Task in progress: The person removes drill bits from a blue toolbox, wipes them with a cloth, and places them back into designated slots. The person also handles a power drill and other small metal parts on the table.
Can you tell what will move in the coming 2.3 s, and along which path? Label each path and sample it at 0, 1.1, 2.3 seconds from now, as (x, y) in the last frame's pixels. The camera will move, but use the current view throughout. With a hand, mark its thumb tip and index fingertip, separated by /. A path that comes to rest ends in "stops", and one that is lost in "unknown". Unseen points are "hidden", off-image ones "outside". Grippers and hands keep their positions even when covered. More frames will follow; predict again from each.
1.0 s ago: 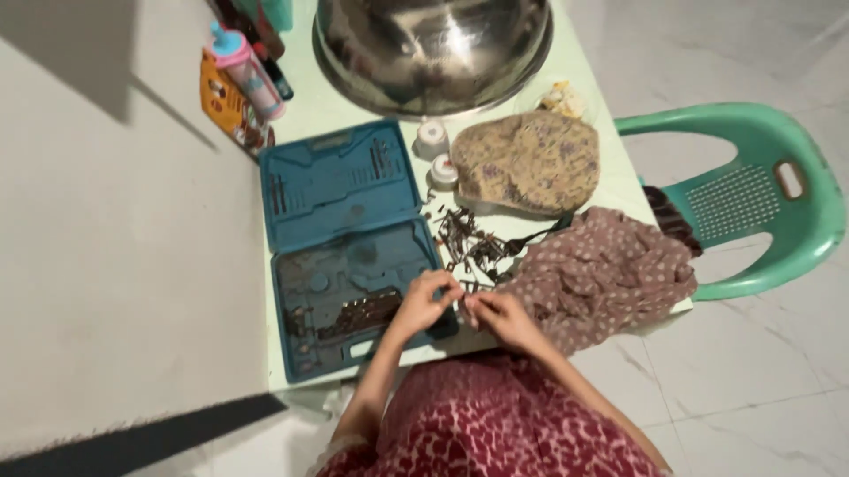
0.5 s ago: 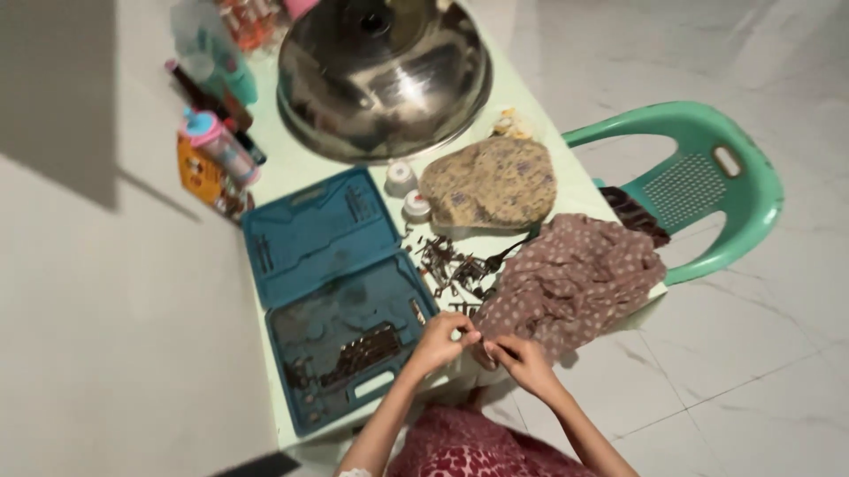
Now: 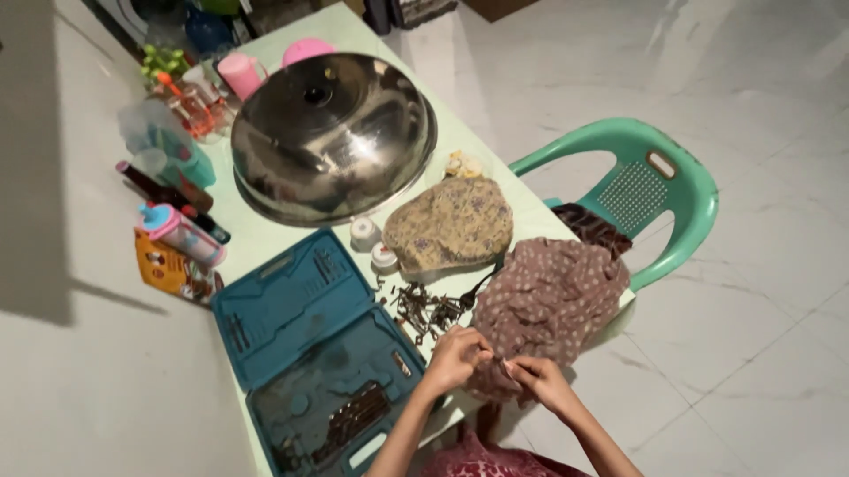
mauve polka-dot cloth: (547, 307) (567, 304) (587, 306)
left hand: (487, 357)/(486, 352) (566, 360)/(565, 352) (622, 356)/(614, 367)
right hand: (510, 368)/(505, 376) (590, 346)/(577, 350) (623, 378)/(617, 366)

